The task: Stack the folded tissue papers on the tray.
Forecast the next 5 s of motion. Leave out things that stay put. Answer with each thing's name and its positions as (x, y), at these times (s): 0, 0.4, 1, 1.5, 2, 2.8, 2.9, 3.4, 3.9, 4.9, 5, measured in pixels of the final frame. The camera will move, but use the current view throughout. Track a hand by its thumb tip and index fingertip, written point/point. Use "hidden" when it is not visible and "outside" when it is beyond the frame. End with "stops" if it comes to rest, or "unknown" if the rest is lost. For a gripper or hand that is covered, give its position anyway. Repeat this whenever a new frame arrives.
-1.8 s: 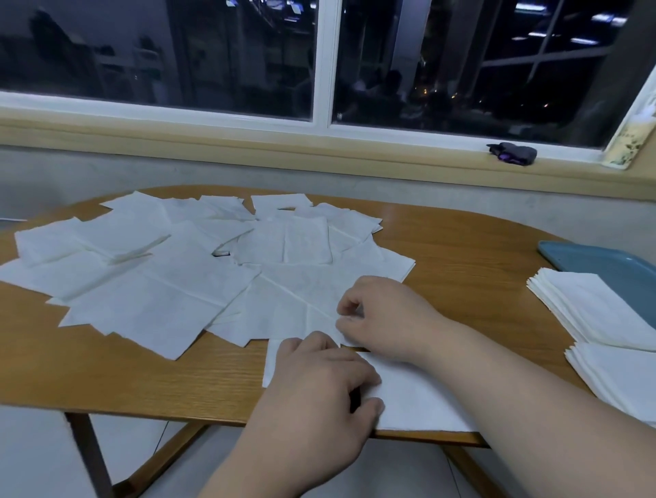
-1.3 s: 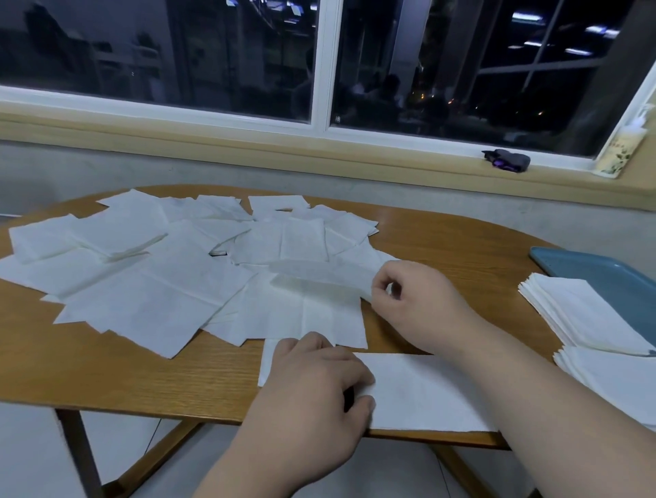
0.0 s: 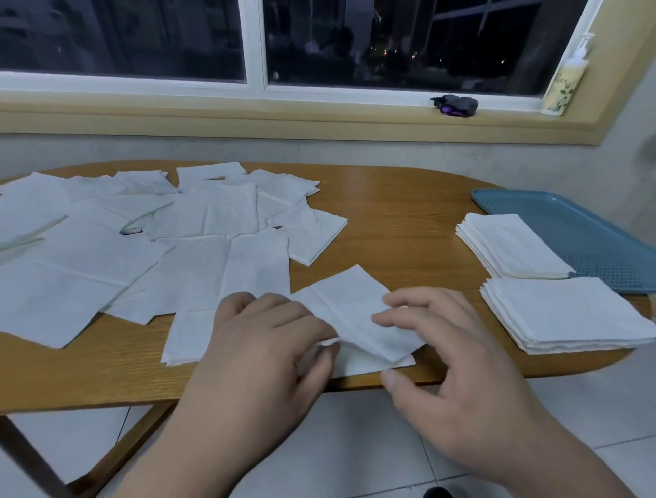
white folded tissue: (343, 316) (358, 325) (345, 328) (351, 336) (352, 327) (346, 326) (343, 327) (339, 336) (338, 340) (334, 339) (331, 344)
left hand: (329, 345)/(333, 349) (306, 352)/(320, 344) (307, 332)/(301, 275) (323, 369)/(328, 352) (323, 371)/(328, 349) (300, 319)/(292, 239) (292, 314)/(298, 247) (283, 329)/(299, 309) (284, 340)/(293, 343) (292, 344)/(300, 331) (273, 335)/(291, 321)
right hand: (383, 372)/(367, 328) (431, 338)/(413, 341) (405, 319)/(398, 281) (429, 359)/(400, 346) (428, 328)/(414, 334) (393, 288)/(383, 254) (387, 287)/(378, 272) (397, 305)/(372, 295) (397, 309)/(369, 304) (376, 309)/(358, 305) (357, 291)/(337, 285)

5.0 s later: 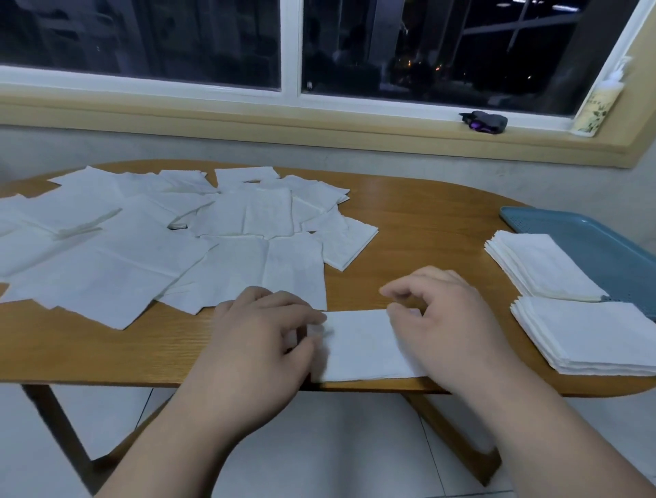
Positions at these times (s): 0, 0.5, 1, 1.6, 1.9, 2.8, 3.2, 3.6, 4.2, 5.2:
white folded tissue: (244, 212) (244, 212) (237, 214) (267, 270) (360, 329) (400, 329) (394, 336) (398, 317) (389, 346) (375, 327)
left hand: (317, 333)/(332, 322) (235, 283)/(247, 280) (209, 272)/(224, 267) (266, 315)/(246, 248) (294, 341)/(315, 328) (367, 344)/(360, 278) (372, 364)/(370, 325) (382, 342)/(379, 316) (350, 306)/(347, 284) (326, 303)/(339, 284)
right hand: (394, 298)/(375, 291) (268, 236)/(266, 224) (255, 217)/(257, 227) (314, 255)/(306, 261) (422, 302)/(407, 303) (448, 332)/(465, 273) (455, 355)/(442, 356) (467, 314)/(456, 321) (448, 293)/(452, 249) (425, 314)/(412, 314)

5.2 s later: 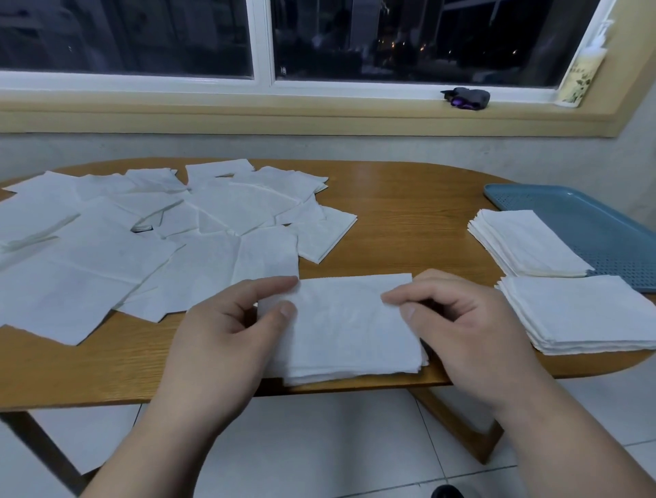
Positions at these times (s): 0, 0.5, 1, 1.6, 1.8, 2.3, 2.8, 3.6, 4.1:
white folded tissue: (343, 323) (348, 323) (347, 330) (346, 336) (349, 336) (349, 335) (311, 342) stops
white folded tissue: (234, 262) (234, 262) (234, 262) (234, 262) (234, 262) (234, 262) (234, 262) (225, 253) (220, 252)
left hand: (291, 300)/(302, 280) (294, 327)/(305, 275) (301, 350)/(313, 284) (308, 363)/(318, 292) (306, 372)/(326, 326) (308, 365)/(318, 351) (238, 326)/(261, 323) (90, 314)/(122, 278) (92, 311)/(127, 277)
right hand: (400, 304)/(383, 306) (403, 296)/(375, 290) (401, 322)/(377, 297) (400, 322)/(374, 293) (400, 328)/(373, 303) (405, 339)/(367, 335) (347, 307)/(315, 312) (167, 300)/(174, 289) (169, 290)/(179, 292)

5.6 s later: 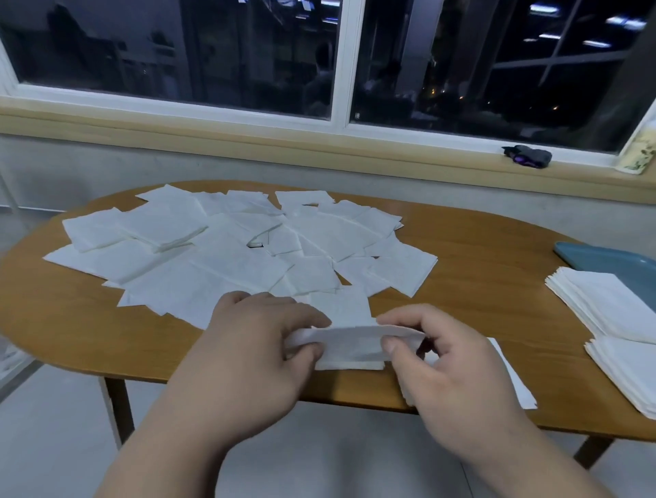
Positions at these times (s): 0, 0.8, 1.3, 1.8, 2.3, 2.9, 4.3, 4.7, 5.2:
white folded tissue: (354, 341) (330, 364) (337, 368) (368, 358) (434, 327) (441, 361) hidden hidden hidden
small stack of folded white tissues: hidden hidden hidden hidden (456, 401) (456, 401) (437, 374) (447, 387) (496, 401)
left hand: (320, 336)/(332, 328) (302, 361)/(317, 313) (320, 404)/(338, 356) (320, 339)/(348, 341) (419, 319)/(416, 258) (425, 360)/(439, 345) (466, 440)/(449, 386) (446, 429)/(453, 404) (516, 405)/(541, 403)
right hand: (388, 339)/(376, 338) (360, 410)/(357, 406) (365, 410)/(368, 420) (397, 349)/(404, 299) (501, 336)/(487, 320) (502, 365)/(476, 348) (516, 383)/(480, 370) (527, 418)/(500, 393) (628, 419)/(632, 426)

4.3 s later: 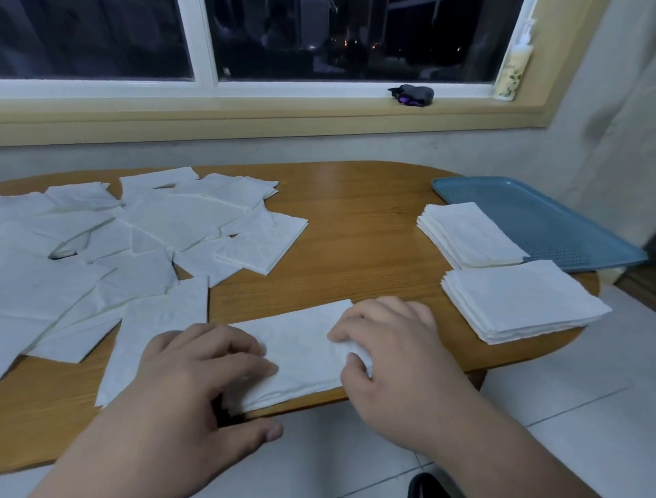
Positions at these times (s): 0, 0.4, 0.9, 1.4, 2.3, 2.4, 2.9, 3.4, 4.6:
small stack of folded white tissues: (297, 354) (311, 365) (357, 368) (478, 295) (529, 283) (518, 286) stops
white folded tissue: (266, 241) (266, 241) (266, 241) (266, 241) (266, 241) (266, 241) (266, 241) (262, 237) (290, 316)
left hand: (284, 443)/(280, 377) (264, 436)/(280, 399) (322, 392)/(334, 387) (487, 283)/(484, 221) (446, 302)/(442, 297) (402, 318)/(395, 309) (217, 307)/(224, 292) (190, 294)/(202, 282) (252, 282)/(266, 277)
right hand: (351, 353)/(326, 344) (353, 394)/(340, 366) (437, 372)/(440, 379) (587, 267)/(604, 232) (510, 286)/(486, 279) (447, 294)/(431, 285) (262, 272)/(258, 266) (264, 253)/(259, 259) (336, 307)/(335, 249)

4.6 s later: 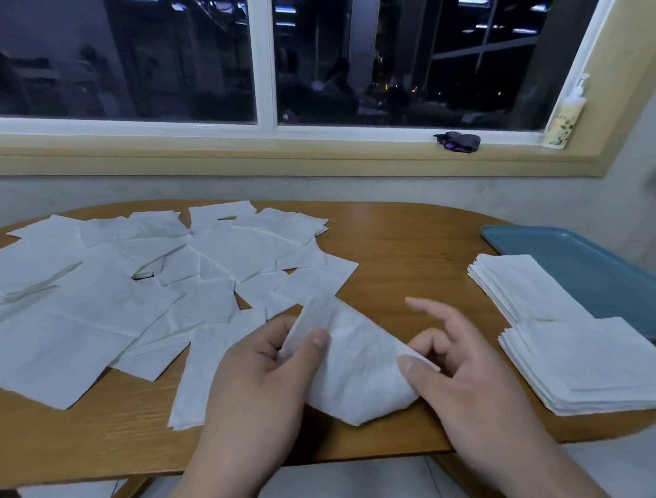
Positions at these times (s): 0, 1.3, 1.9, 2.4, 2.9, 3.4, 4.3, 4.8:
white folded tissue: (354, 361) (362, 419) stops
white folded tissue: (323, 277) (323, 277) (319, 287) (326, 338) (364, 358) (373, 382) (372, 348) (362, 376)
left hand: (323, 326)/(340, 323) (299, 361)/(308, 352) (277, 341)/(284, 329) (307, 345)/(290, 275) (319, 352)/(320, 298) (314, 358)/(326, 356) (315, 371)/(320, 306) (315, 373)/(334, 361)
right hand: (396, 356)/(399, 299) (371, 324)/(360, 318) (340, 298)/(337, 310) (408, 324)/(395, 324) (415, 343)/(391, 336) (406, 354)/(384, 346) (421, 337)/(399, 326) (415, 358)/(395, 347)

